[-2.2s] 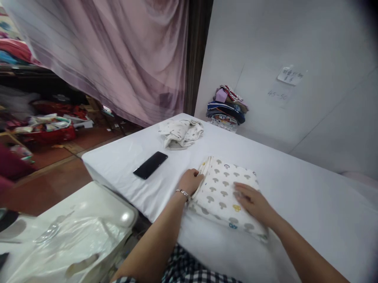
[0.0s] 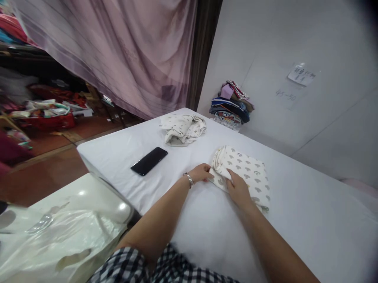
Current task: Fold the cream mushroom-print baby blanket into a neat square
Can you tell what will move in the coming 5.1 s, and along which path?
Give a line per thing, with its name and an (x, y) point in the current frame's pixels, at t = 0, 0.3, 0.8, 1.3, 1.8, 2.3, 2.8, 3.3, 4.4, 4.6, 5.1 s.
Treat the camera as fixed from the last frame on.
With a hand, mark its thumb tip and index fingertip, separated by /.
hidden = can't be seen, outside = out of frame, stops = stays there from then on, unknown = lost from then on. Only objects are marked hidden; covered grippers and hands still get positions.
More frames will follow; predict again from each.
left hand: (215, 178)/(213, 171) (216, 180)/(212, 177) (212, 177)/(206, 177) (213, 170)/(209, 174) (209, 175)/(208, 171) (211, 176)/(213, 176) (211, 180)/(207, 181) (210, 181)/(208, 181) (216, 168)/(206, 176) (218, 175)/(205, 177) (215, 175)/(205, 178)
right hand: (230, 179)/(226, 169) (231, 181)/(226, 170) (227, 185)/(220, 175) (227, 186)/(220, 176) (229, 187)/(225, 177) (253, 193)/(254, 185) (261, 205)/(256, 194) (254, 191)/(255, 181) (220, 162)/(218, 164) (220, 163)/(214, 161) (219, 160)/(215, 159)

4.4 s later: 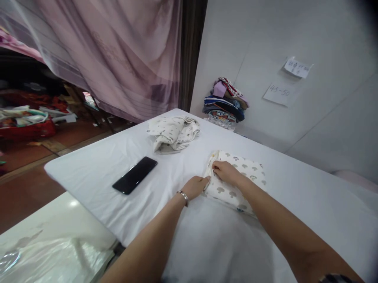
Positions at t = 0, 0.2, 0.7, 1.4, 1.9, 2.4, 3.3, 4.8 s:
left hand: (212, 179)/(201, 188) (215, 186)/(201, 189) (211, 187)/(201, 191) stops
right hand: (216, 170)/(214, 172) (216, 170)/(210, 169) (215, 168)/(211, 166) (221, 158)/(216, 156) (220, 156)/(218, 153) (223, 154)/(221, 154) (221, 154)/(218, 153) (222, 149)/(220, 151)

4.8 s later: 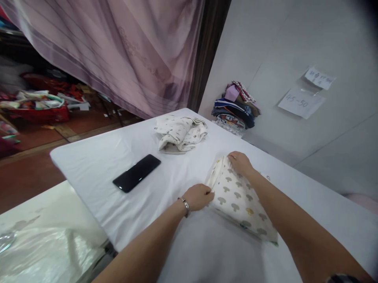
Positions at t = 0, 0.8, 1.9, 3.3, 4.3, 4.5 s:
cream mushroom-print baby blanket: (241, 198) (243, 199) (243, 194) (243, 193) (235, 224) (233, 220)
left hand: (213, 194)/(206, 202) (212, 194)/(207, 203) (213, 193)/(207, 202) (211, 189)/(206, 182) (209, 206)/(197, 190) (208, 201)/(200, 182)
right hand: (230, 156)/(227, 157) (228, 172)/(223, 172) (219, 177)/(216, 166) (268, 209)/(268, 204) (283, 239)/(274, 229) (270, 238)/(262, 228)

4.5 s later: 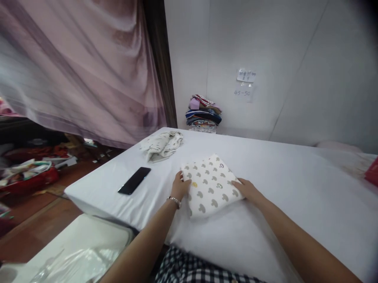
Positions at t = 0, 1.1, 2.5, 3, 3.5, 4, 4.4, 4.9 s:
left hand: (189, 179)/(182, 171) (192, 165)/(189, 162) (198, 160)/(196, 161) (198, 160)/(197, 159) (209, 173)/(203, 165) (209, 174)/(202, 166) (209, 174)/(202, 166) (200, 218)/(200, 191)
right hand: (232, 183)/(232, 182) (228, 166)/(228, 169) (220, 162)/(220, 163) (201, 174)/(201, 164) (206, 172)/(205, 165) (213, 170)/(216, 162) (209, 184)/(212, 174) (212, 220)/(208, 195)

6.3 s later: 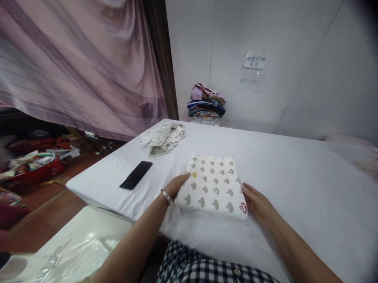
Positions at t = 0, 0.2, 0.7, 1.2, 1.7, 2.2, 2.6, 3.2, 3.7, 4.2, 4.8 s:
cream mushroom-print baby blanket: (211, 184) (210, 186) (207, 182) (205, 181) stops
left hand: (191, 173)/(194, 180) (191, 172)/(193, 178) (192, 168)/(192, 166) (190, 167)/(185, 161) (209, 221)/(216, 197) (202, 207)/(213, 195) (203, 208)/(213, 196) (196, 176)/(191, 165) (194, 188)/(194, 173) (194, 205)/(205, 190) (193, 203)/(205, 190)
right hand: (243, 188)/(241, 183) (242, 187)/(233, 189) (230, 182)/(223, 183) (226, 186)/(224, 189) (229, 183)/(226, 184) (230, 180)/(226, 183) (226, 170)/(223, 170) (226, 174)/(226, 171) (228, 174)/(228, 171) (229, 174)/(229, 170) (230, 171)/(232, 168)

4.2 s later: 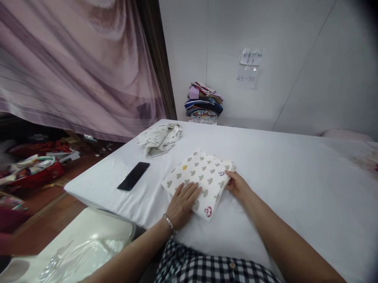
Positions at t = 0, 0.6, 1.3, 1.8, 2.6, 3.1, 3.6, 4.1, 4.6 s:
cream mushroom-print baby blanket: (200, 181) (199, 181) (203, 185) (204, 185) (225, 181) (222, 176) (214, 177) (210, 170) (210, 169)
left hand: (190, 204)/(201, 189) (189, 203)/(201, 190) (196, 204)/(207, 197) (194, 199)/(201, 190) (199, 186)/(202, 172) (199, 167)/(203, 164) (194, 168)/(195, 166) (191, 162)/(187, 159) (191, 174)/(185, 166)
right hand: (225, 172)/(226, 169) (226, 170)/(228, 167) (233, 168)/(233, 168) (237, 168)/(237, 161) (256, 158)/(252, 163) (231, 135)/(239, 138) (227, 154)/(232, 153) (228, 165)/(231, 167) (235, 169)/(239, 168)

